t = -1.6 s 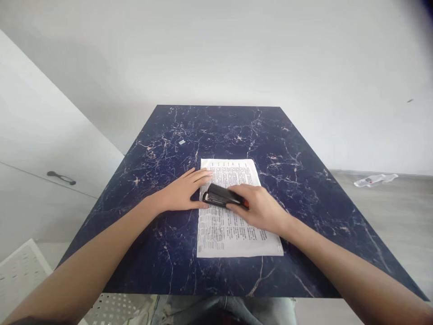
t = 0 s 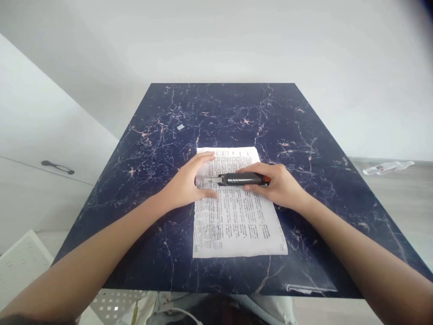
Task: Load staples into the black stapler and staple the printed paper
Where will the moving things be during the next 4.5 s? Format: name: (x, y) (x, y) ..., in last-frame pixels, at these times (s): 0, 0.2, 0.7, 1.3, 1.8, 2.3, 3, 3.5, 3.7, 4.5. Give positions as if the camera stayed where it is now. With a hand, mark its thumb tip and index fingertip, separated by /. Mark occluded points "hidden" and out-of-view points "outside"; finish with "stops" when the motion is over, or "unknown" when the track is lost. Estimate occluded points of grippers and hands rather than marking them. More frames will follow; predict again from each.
black stapler with orange button: (242, 180) (239, 176) (255, 166) (246, 178) (246, 178) (246, 178) (246, 178) (246, 178) (246, 178) (240, 174)
short strip of staples: hidden hidden (206, 164) (233, 191) hidden hidden (284, 142) (289, 136) stops
left hand: (222, 194)/(217, 157) (202, 155)/(218, 159) (204, 163)/(206, 161) (231, 193)/(225, 184) (179, 140)/(183, 142) (178, 147)/(180, 137) (180, 139)/(184, 139) (198, 155)/(200, 152) (197, 159)/(204, 154) (219, 178)/(221, 172)
right hand: (244, 186)/(238, 174) (255, 180)/(239, 175) (257, 172)/(251, 161) (236, 203)/(231, 186) (269, 156)/(263, 158) (235, 202)/(228, 208) (289, 146)/(285, 148) (290, 143)/(288, 132) (281, 145)/(273, 145) (237, 180)/(234, 171)

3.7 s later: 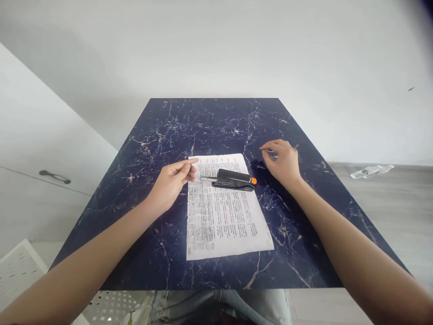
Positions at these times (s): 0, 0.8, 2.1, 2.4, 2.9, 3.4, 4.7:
black stapler with orange button: (234, 180) (230, 176) (230, 175) (230, 176) (229, 176) (233, 194) (257, 186)
left hand: (192, 164)/(197, 160) (212, 181)/(214, 175) (210, 178)/(213, 170) (210, 181)/(212, 172) (210, 181)/(213, 173) (217, 193)/(220, 180) (216, 206)/(226, 192)
right hand: (266, 150)/(260, 151) (228, 182)/(225, 174) (229, 182)/(225, 175) (229, 182)/(224, 175) (229, 182)/(225, 174) (231, 198)/(224, 191) (255, 194)/(247, 188)

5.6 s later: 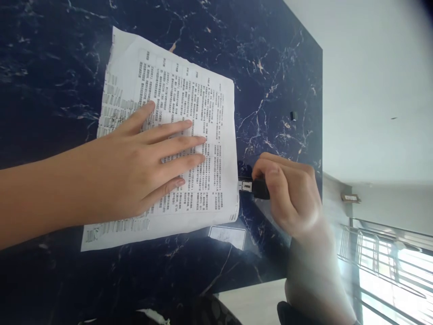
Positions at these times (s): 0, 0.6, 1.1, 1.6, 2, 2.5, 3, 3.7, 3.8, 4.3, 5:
black stapler with orange button: (258, 188) (255, 181) (254, 179) (254, 183) (251, 179) (251, 179) (250, 181) (244, 177) (248, 175) (265, 165) (274, 160)
left hand: (194, 186)/(206, 173) (198, 190)/(207, 169) (189, 185)/(202, 170) (192, 186)/(204, 167) (193, 181)/(203, 163) (190, 182)/(202, 166) (190, 181)/(203, 164) (188, 177)/(200, 164) (191, 181)/(201, 166) (178, 178)/(207, 168) (171, 170)/(200, 166)
right hand: (267, 164)/(257, 190) (270, 155)/(260, 185) (265, 156)/(265, 187) (262, 160)/(263, 188) (261, 158)/(267, 186) (256, 161)/(273, 187) (254, 165)/(272, 189) (241, 161)/(242, 170) (236, 163)/(238, 171) (289, 143)/(296, 168) (324, 131)/(320, 124)

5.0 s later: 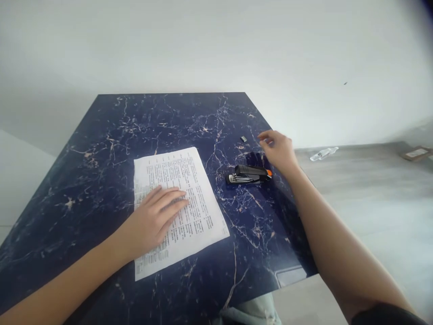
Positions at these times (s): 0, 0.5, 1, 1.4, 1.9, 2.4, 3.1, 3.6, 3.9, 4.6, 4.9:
black stapler with orange button: (249, 174) (249, 174) (249, 174) (242, 174) (222, 192) (214, 206) (106, 233) (91, 237) (119, 228) (197, 198) (191, 199)
printed paper: (176, 208) (176, 208) (176, 208) (176, 208) (192, 216) (198, 225) (101, 250) (110, 247) (110, 247) (189, 219) (188, 217)
short strip of staples: (244, 139) (246, 149) (241, 150) hidden hidden hidden hidden hidden hidden (104, 161) (104, 161)
left hand: (173, 216)/(190, 205) (178, 219)/(193, 211) (179, 218)/(193, 212) (180, 219)/(193, 211) (195, 230)/(203, 219) (210, 279)/(229, 256) (89, 309)/(122, 284) (6, 243)/(27, 230) (21, 230)/(33, 213) (190, 222)/(181, 187) (188, 221)/(178, 186)
right hand: (262, 143)/(257, 140) (251, 152)/(249, 151) (251, 151)/(244, 155) (233, 185)/(239, 178) (216, 202)/(220, 198) (204, 172)/(201, 170) (98, 162)/(99, 162) (64, 208)/(78, 206) (133, 236)/(120, 227) (201, 203)/(200, 195) (199, 210)/(194, 192)

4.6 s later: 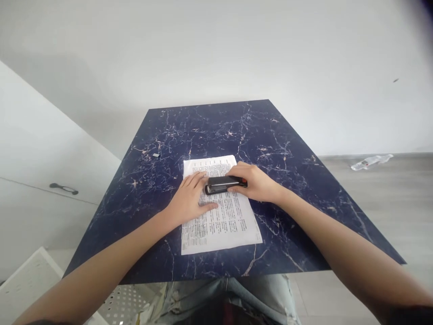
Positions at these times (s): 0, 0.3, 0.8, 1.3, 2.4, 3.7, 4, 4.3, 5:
black stapler with orange button: (225, 185) (221, 185) (221, 187) (220, 178) (218, 182) stops
left hand: (219, 205)/(211, 178) (216, 205)/(210, 177) (212, 204)/(207, 177) (182, 174)/(191, 168) (217, 222)/(202, 203) (194, 182)/(197, 181) (195, 183)/(200, 184) (195, 184)/(201, 186) (194, 193)/(198, 184)
right hand: (229, 190)/(227, 184) (227, 195)/(222, 181) (237, 185)/(230, 176) (228, 184)/(217, 174) (212, 220)/(194, 215) (225, 181)/(220, 168) (220, 187)/(211, 175) stops

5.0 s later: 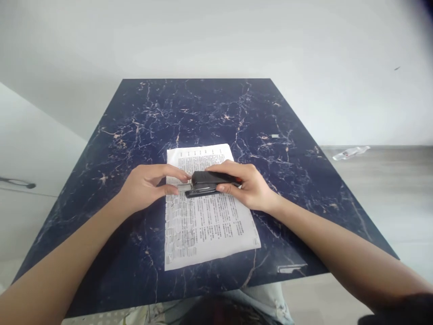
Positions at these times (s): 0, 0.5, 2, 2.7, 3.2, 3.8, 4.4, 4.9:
black stapler with orange button: (213, 183) (219, 191) (243, 181) (241, 185) (239, 187) (239, 186) (244, 162) (187, 171)
left hand: (181, 192)/(186, 180) (195, 199)/(195, 183) (204, 221)/(223, 208) (206, 223)/(221, 208) (198, 226)/(220, 210) (198, 223)/(218, 207) (150, 160)/(163, 160) (149, 160)/(159, 162)
right hand: (216, 189)/(206, 173) (220, 196)/(210, 182) (237, 167)/(237, 182) (233, 170)/(236, 186) (232, 174)/(240, 190) (236, 174)/(247, 186) (234, 160)/(242, 157) (187, 180)/(184, 169)

